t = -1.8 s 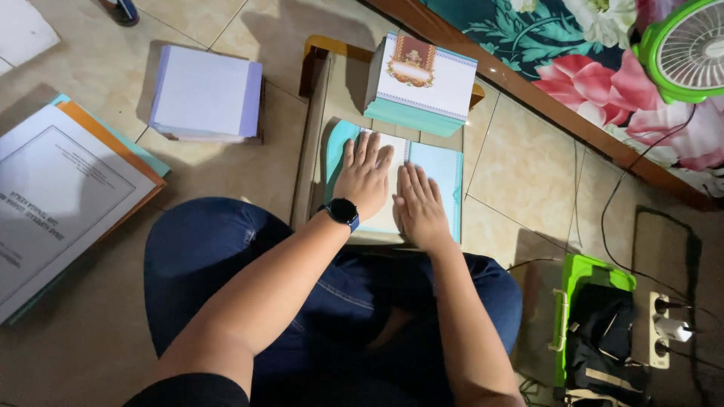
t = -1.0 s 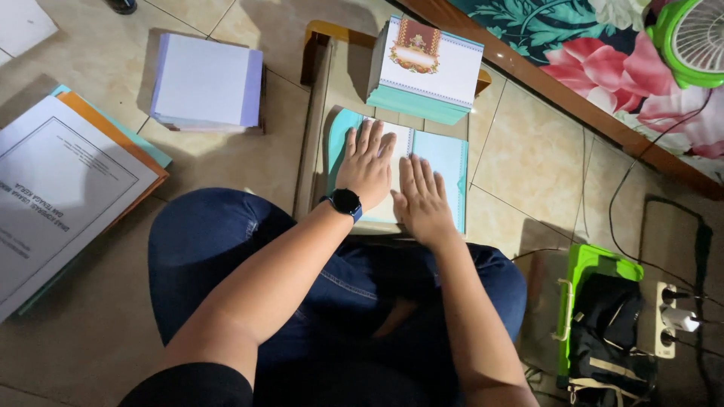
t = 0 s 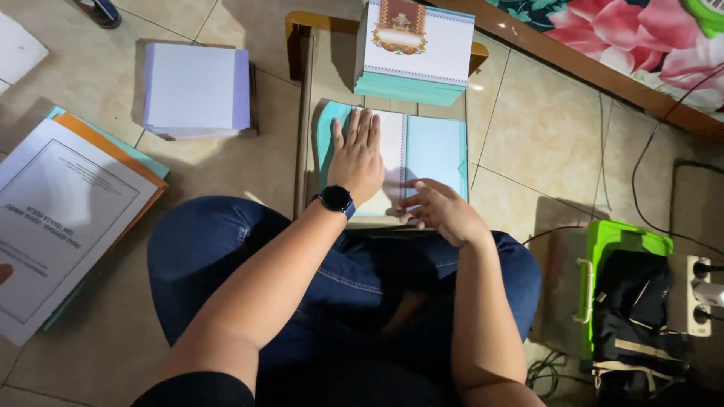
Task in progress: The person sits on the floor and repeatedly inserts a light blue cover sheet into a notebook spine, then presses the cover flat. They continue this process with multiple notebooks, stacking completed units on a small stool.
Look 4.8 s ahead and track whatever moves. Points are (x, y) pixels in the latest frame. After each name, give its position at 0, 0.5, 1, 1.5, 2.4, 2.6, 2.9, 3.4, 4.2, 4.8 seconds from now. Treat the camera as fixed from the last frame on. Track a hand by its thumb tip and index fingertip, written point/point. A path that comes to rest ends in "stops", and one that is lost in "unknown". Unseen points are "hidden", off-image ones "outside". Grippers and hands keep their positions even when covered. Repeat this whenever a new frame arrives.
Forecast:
teal and white invitation card with maroon ornament: (369, 162) (369, 162) (370, 161) (402, 142) (378, 164) (379, 162) (368, 163) (369, 161) (365, 163) (373, 163)
left hand: (375, 150)/(376, 117) (374, 151)/(380, 121) (388, 167)/(412, 169) (398, 146)/(412, 136) (382, 153)/(383, 122) (386, 154)/(386, 129) (387, 142)/(380, 112) (379, 155)/(376, 125) (377, 156)/(380, 137) (386, 163)/(398, 162)
right hand: (420, 183)/(406, 184) (437, 182)/(412, 186) (467, 170)/(439, 170) (471, 164)/(445, 166) (420, 184)/(423, 167) (421, 178)/(420, 166) (406, 182)/(396, 175) (393, 147)/(381, 118) (406, 197)/(401, 169) (446, 175)/(435, 161)

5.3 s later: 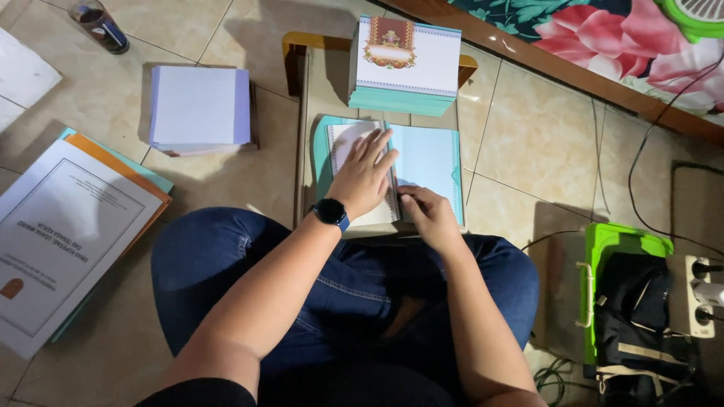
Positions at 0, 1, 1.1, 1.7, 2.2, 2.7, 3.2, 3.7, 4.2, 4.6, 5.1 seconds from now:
teal and white invitation card with maroon ornament: (362, 174) (361, 172) (358, 174) (359, 176) (422, 159) (418, 41) (406, 54) stops
left hand: (383, 171)/(393, 156) (367, 157)/(362, 129) (367, 157)/(362, 129) (367, 243)/(378, 172) (375, 157)/(384, 145) (390, 75)/(374, 29) (390, 94)/(372, 52) (397, 98)/(370, 64) (397, 70)/(393, 34) stops
right hand: (404, 200)/(398, 192) (379, 168)/(377, 136) (383, 189)/(379, 156) (424, 232)/(419, 196) (437, 203)/(465, 172) (459, 87)/(461, 64) (436, 102)/(454, 75) (437, 107)/(445, 92) (436, 95)/(439, 104) (408, 59)/(422, 35) (410, 61)/(435, 36)

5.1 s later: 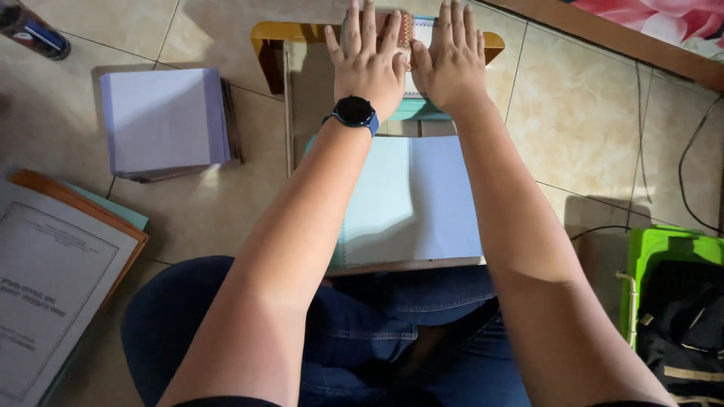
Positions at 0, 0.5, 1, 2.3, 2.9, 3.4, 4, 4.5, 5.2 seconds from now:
teal and white invitation card with maroon ornament: (405, 201) (405, 201) (405, 201) (393, 180) (404, 182) (403, 180) (383, 175) (366, 182) (365, 178)
left hand: (401, 55)/(396, 11) (397, 53)/(393, 13) (350, 31)/(316, 7) (421, 241)/(419, 192) (418, 242)/(413, 198) (412, 240)/(413, 206) (398, 208)/(402, 185) (381, 188)/(381, 144) (382, 195)/(381, 156)
right hand: (416, 43)/(448, 5) (417, 41)/(440, 15) (481, 32)/(495, 10) (464, 209)/(483, 192) (489, 210)/(501, 182) (457, 222)/(487, 184) (433, 233)/(415, 199) (412, 231)/(405, 212) (408, 225)/(405, 182)

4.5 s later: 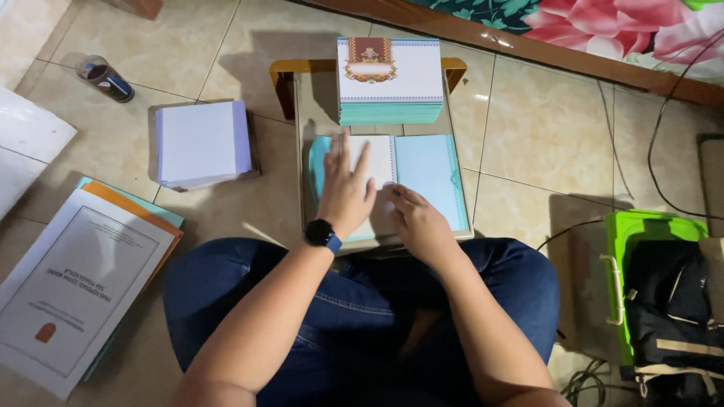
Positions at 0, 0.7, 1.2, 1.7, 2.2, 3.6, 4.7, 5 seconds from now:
left hand: (371, 180)/(368, 143) (372, 185)/(370, 155) (370, 184)/(370, 155) (370, 182)/(371, 153) (370, 184)/(372, 155) (371, 187)/(372, 158) (379, 203)/(399, 182) (380, 204)/(400, 181)
right hand: (397, 212)/(391, 198) (397, 214)/(392, 177) (383, 189)/(387, 155) (381, 167)/(385, 136) (384, 189)/(388, 157) (377, 187)/(385, 154) (442, 188)/(426, 187) (440, 189)/(428, 188)

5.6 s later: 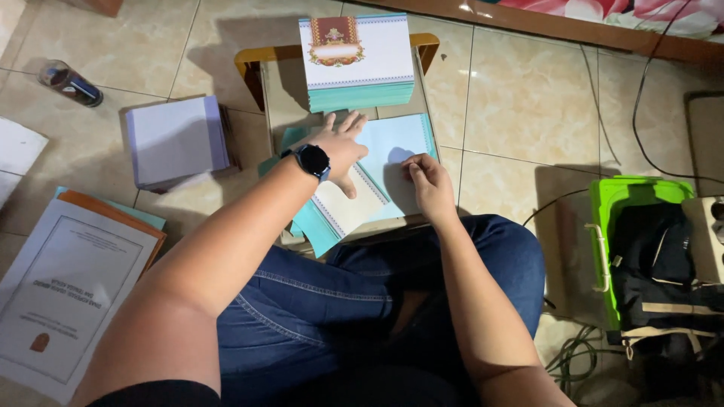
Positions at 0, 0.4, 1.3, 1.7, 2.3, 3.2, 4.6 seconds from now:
teal and white invitation card with maroon ornament: (330, 192) (327, 195) (323, 197) (325, 157) (324, 172) (326, 176) (328, 176)
left hand: (354, 199)/(357, 160) (346, 206)/(332, 162) (330, 210)/(310, 154) (296, 147)/(289, 129) (332, 169)/(331, 142) (337, 173)/(331, 142) (351, 174)/(356, 163)
right hand: (413, 168)/(400, 168) (411, 165)/(399, 166) (408, 165)/(396, 165) (414, 152)/(397, 158) (352, 193)/(353, 172) (366, 186)/(349, 156) (398, 167)/(387, 150)

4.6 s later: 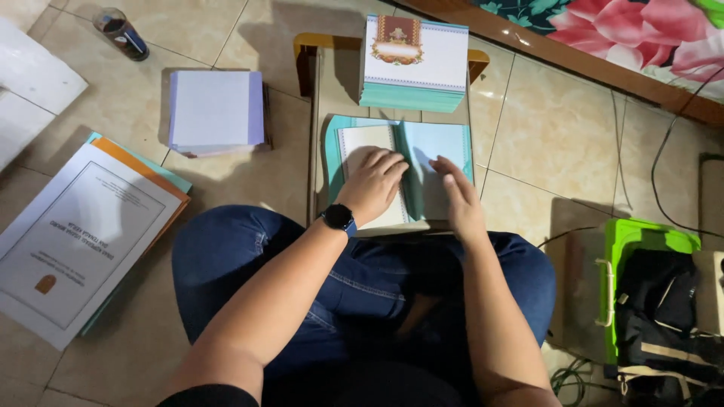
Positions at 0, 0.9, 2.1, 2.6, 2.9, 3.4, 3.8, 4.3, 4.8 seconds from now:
teal and white invitation card with maroon ornament: (376, 174) (373, 174) (374, 177) (376, 179) (377, 175) (442, 81) (422, 57) (419, 59) (426, 53)
left hand: (399, 176)/(405, 166) (390, 175)/(399, 162) (397, 253)/(396, 175) (399, 235)/(390, 173) (400, 226)/(392, 177) (415, 78)/(398, 80) (395, 109)/(381, 44) (397, 99)/(380, 64) (423, 192)/(425, 167)
right hand: (446, 178)/(436, 159) (411, 193)/(404, 189) (411, 202)/(401, 174) (406, 201)/(404, 167) (422, 209)/(411, 186) (469, 129)/(476, 101) (466, 90)/(471, 64) (443, 101)/(460, 71) (466, 179)/(480, 164)

